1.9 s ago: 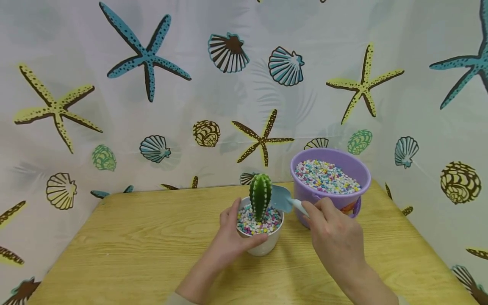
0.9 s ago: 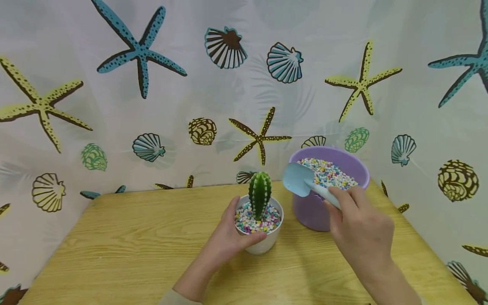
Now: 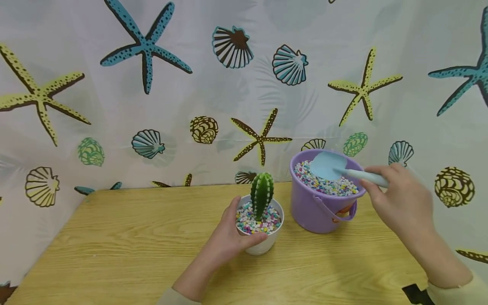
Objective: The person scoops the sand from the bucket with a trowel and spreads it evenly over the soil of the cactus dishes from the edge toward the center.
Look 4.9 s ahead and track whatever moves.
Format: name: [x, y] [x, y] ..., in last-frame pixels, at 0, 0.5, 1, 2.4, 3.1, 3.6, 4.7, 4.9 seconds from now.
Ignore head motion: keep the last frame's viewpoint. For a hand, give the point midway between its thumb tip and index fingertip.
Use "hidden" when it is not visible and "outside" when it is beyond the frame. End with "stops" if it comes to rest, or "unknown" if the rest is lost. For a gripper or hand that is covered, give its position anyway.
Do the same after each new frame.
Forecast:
light blue plastic trowel: [343, 171] [348, 177] [346, 183] [332, 178] [327, 177] [327, 177] [336, 176] [337, 176]
right hand: [338, 175] [340, 176] [337, 180] [318, 178] [314, 176] [315, 176] [325, 176] [327, 177]

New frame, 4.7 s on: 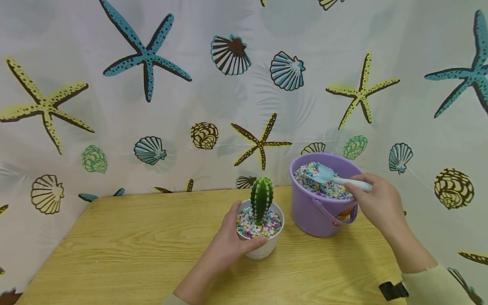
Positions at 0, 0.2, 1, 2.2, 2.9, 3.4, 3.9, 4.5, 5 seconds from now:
light blue plastic trowel: [335, 179] [337, 179] [340, 180] [345, 184] [342, 187] [333, 192] [325, 198] [319, 204] [311, 212]
right hand: [324, 179] [326, 179] [331, 182] [334, 185] [331, 187] [326, 191] [320, 195] [314, 203] [306, 208]

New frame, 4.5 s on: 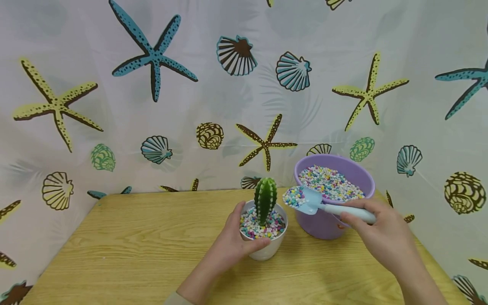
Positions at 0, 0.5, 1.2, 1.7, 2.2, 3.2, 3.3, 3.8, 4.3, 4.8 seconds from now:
light blue plastic trowel: [323, 206] [315, 214] [309, 218] [308, 218] [306, 217] [305, 213] [304, 213] [304, 211] [302, 209] [300, 208]
right hand: [318, 204] [311, 209] [304, 213] [303, 214] [301, 214] [300, 213] stops

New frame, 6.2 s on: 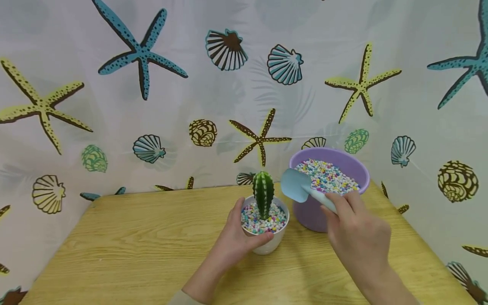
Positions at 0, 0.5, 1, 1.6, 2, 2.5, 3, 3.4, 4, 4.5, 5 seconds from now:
light blue plastic trowel: [307, 189] [323, 179] [343, 169] [353, 172] [355, 174] [352, 181] [347, 182] [344, 181] [337, 177] [334, 175] [333, 173]
right hand: [305, 196] [322, 186] [339, 174] [344, 174] [343, 175] [341, 178] [336, 178] [333, 178] [325, 176] [322, 174] [319, 174]

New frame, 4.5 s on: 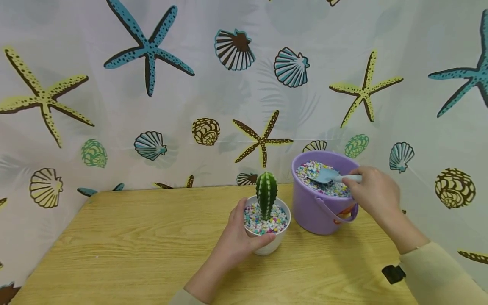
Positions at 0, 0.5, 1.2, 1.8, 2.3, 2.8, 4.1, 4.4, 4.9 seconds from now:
right hand: [323, 176] [321, 176] [318, 175] [318, 174] [321, 174] [324, 174] [331, 176] [332, 177] [333, 180]

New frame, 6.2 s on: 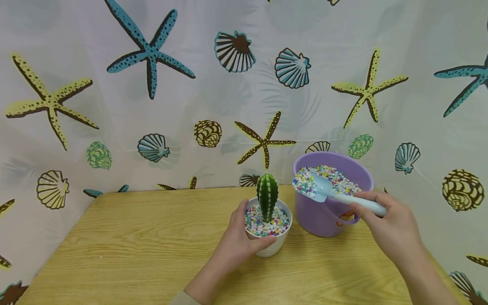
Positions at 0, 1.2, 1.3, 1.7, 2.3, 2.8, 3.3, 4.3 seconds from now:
light blue plastic trowel: [335, 195] [321, 208] [319, 208] [309, 211] [302, 212] [300, 212] [298, 211] [299, 208]
cactus in a white pot: [268, 222] [265, 221] [262, 220] [258, 218] stops
left hand: [247, 209] [245, 208] [244, 207] [240, 206] stops
right hand: [329, 194] [317, 205] [315, 205] [306, 207] [299, 208] [296, 208] stops

